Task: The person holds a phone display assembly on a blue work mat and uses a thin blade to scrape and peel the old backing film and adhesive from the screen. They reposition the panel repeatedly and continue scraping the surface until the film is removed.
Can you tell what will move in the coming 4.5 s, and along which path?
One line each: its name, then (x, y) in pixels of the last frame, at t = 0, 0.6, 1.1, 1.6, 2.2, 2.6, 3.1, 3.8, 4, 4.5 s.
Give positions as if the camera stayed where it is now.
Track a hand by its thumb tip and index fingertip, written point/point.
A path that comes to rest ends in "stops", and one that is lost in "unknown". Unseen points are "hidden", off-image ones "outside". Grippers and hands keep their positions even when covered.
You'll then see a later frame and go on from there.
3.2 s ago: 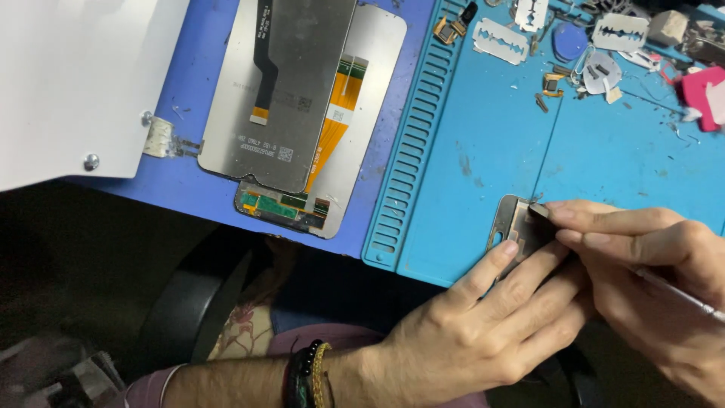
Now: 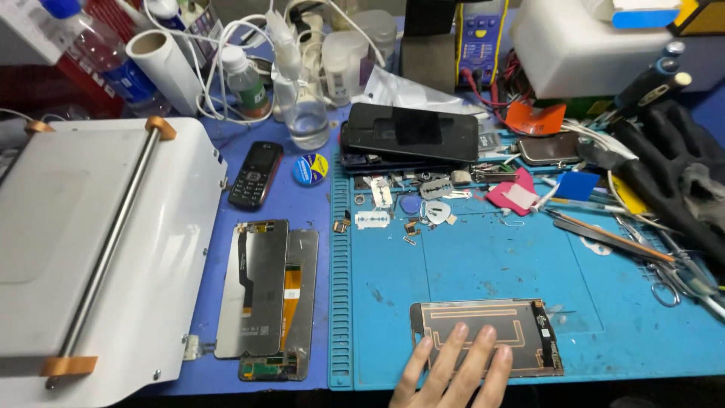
phone display panel with copper traces: (487, 338) (486, 347) (475, 321) (463, 310) (446, 301) (442, 301) stops
metal scalpel: hidden hidden (597, 281) (506, 239) (495, 274) (490, 284) (491, 281) (496, 292) stops
left hand: (511, 389)/(510, 349) (511, 391)/(509, 354) (484, 366)/(496, 334) (476, 353)/(484, 322) (458, 341)/(467, 317) (457, 337)/(464, 316) (458, 340)/(467, 317) (455, 339)/(466, 322) stops

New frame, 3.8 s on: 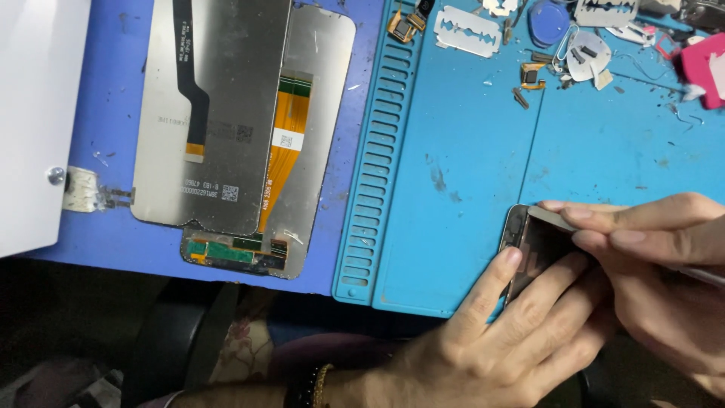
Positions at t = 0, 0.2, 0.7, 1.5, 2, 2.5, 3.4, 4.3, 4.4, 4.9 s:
right hand: (601, 216)/(583, 243) (607, 217)/(579, 234) (605, 216)/(586, 238) (599, 215)/(587, 250) (593, 216)/(569, 235) (594, 208)/(573, 234) (601, 223)/(583, 254) (595, 214)/(579, 245) (598, 220)/(581, 245) (589, 221)/(572, 251)

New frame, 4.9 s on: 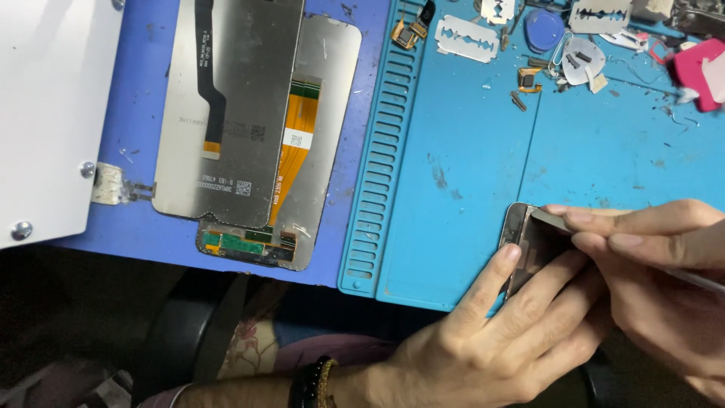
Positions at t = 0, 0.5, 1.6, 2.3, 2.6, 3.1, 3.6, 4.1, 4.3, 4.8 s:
phone display panel with copper traces: (571, 252) (567, 250) (573, 251) (571, 250) (572, 251) (578, 255) (626, 284) (643, 292) stops
metal scalpel: hidden hidden (658, 256) (650, 256) (655, 255) (659, 260) outside outside outside outside
left hand: (584, 326)/(609, 294) (584, 327)/(610, 297) (589, 328)/(610, 300) (586, 329)/(614, 298) (587, 329)/(615, 295) (593, 332)/(617, 303) (629, 349)/(671, 318) (645, 350)/(680, 321) stops
right hand: (587, 219)/(571, 248) (585, 219)/(575, 252) (596, 217)/(574, 235) (588, 211)/(574, 237) (591, 210)/(584, 247) (594, 224)/(646, 248) outside/(720, 253) (695, 261)/outside (687, 253)/outside (680, 257)/outside

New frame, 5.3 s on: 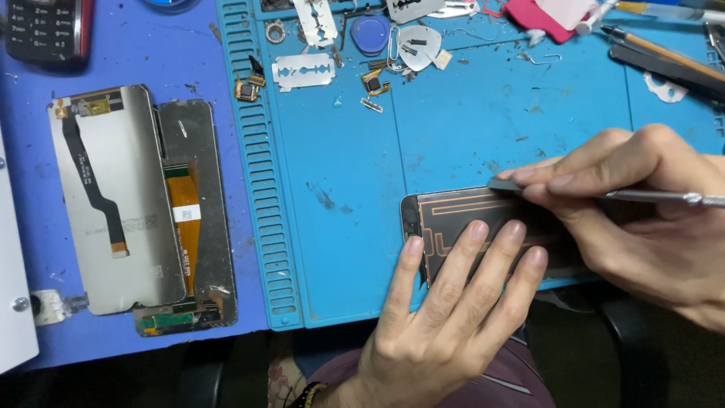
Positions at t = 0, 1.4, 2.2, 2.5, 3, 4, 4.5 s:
phone display panel with copper traces: (503, 236) (537, 240) (610, 277) (572, 196) (572, 271) (506, 229) (433, 213)
metal scalpel: (616, 195) outside outside outside outside (639, 150) (518, 225)
left hand: (528, 283)/(541, 251) (531, 285)/(488, 181) (599, 253)/(573, 237) (551, 265)/(472, 72) outside/(540, 247) (444, 272)/(444, 170) (377, 261)/(387, 226)
right hand: (538, 194)/(571, 198) (695, 154)/outside outside outside outside/(713, 148) (667, 153)/(635, 142) (489, 212)/(479, 226)

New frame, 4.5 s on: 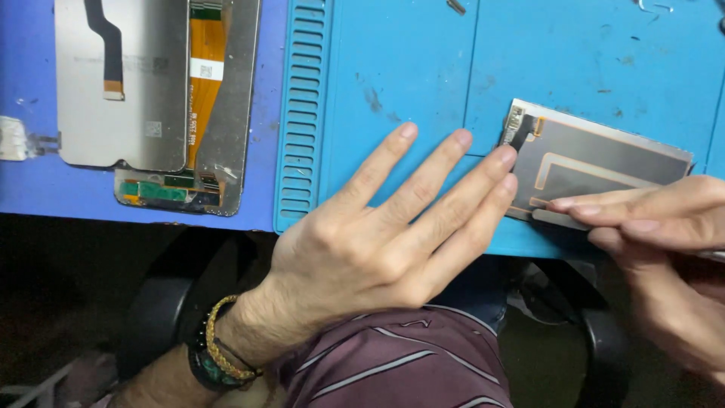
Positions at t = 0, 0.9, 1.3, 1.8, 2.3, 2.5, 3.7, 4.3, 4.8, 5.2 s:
phone display panel with copper traces: (598, 181) (529, 149) (534, 144) (535, 148) (538, 147) (544, 147) (537, 148) stops
metal scalpel: (629, 236) (575, 226) (577, 233) (570, 230) (578, 223) (567, 226) (568, 222) (562, 228) (559, 232) (560, 226)
left hand: (487, 221)/(508, 184) (467, 189)/(473, 171) (469, 192)/(478, 171) (476, 190)/(481, 174) (472, 192)/(483, 168) (474, 188)/(484, 169) (470, 195)/(479, 177) (470, 196)/(474, 184) stops
right hand: (595, 212)/(573, 225) (621, 239)/(600, 229) (619, 238)/(593, 226) (613, 238)/(588, 224) (626, 243)/(601, 225) (618, 246)/(596, 231) (617, 234)/(599, 219) (618, 250)/(592, 230) (607, 246)/(576, 232) (612, 253)/(616, 239)

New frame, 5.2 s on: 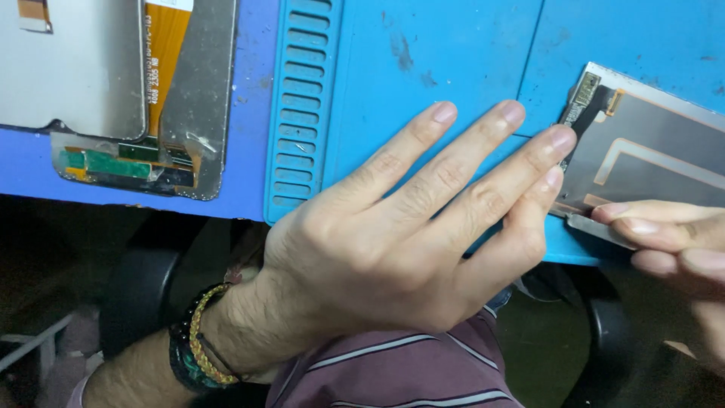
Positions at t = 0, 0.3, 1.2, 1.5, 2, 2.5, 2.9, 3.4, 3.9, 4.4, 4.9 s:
phone display panel with copper traces: (656, 164) (672, 171) (659, 174) (652, 177) (641, 176) (648, 178) (639, 180) (632, 182) (627, 180) stops
metal scalpel: (609, 233) (616, 234) (613, 233) (609, 235) (604, 229) (602, 227) (589, 237) (589, 247) (592, 239) (584, 244) (603, 231)
left hand: (542, 220)/(540, 195) (545, 225)/(543, 196) (545, 223)/(534, 205) (531, 224)/(531, 200) (533, 218)/(524, 206) (533, 223)/(528, 204) (525, 226)/(521, 206) (526, 224)/(517, 210) stops
right hand: (670, 273)/(688, 261) (690, 290)/(703, 258) (687, 293)/(693, 263) (679, 282)/(692, 254) (678, 287)/(676, 254) (669, 272)/(662, 252) (666, 273)/(637, 250) (651, 284)/(662, 264) (671, 274)/(644, 255) (664, 292)/(664, 256) (670, 284)/(673, 258)

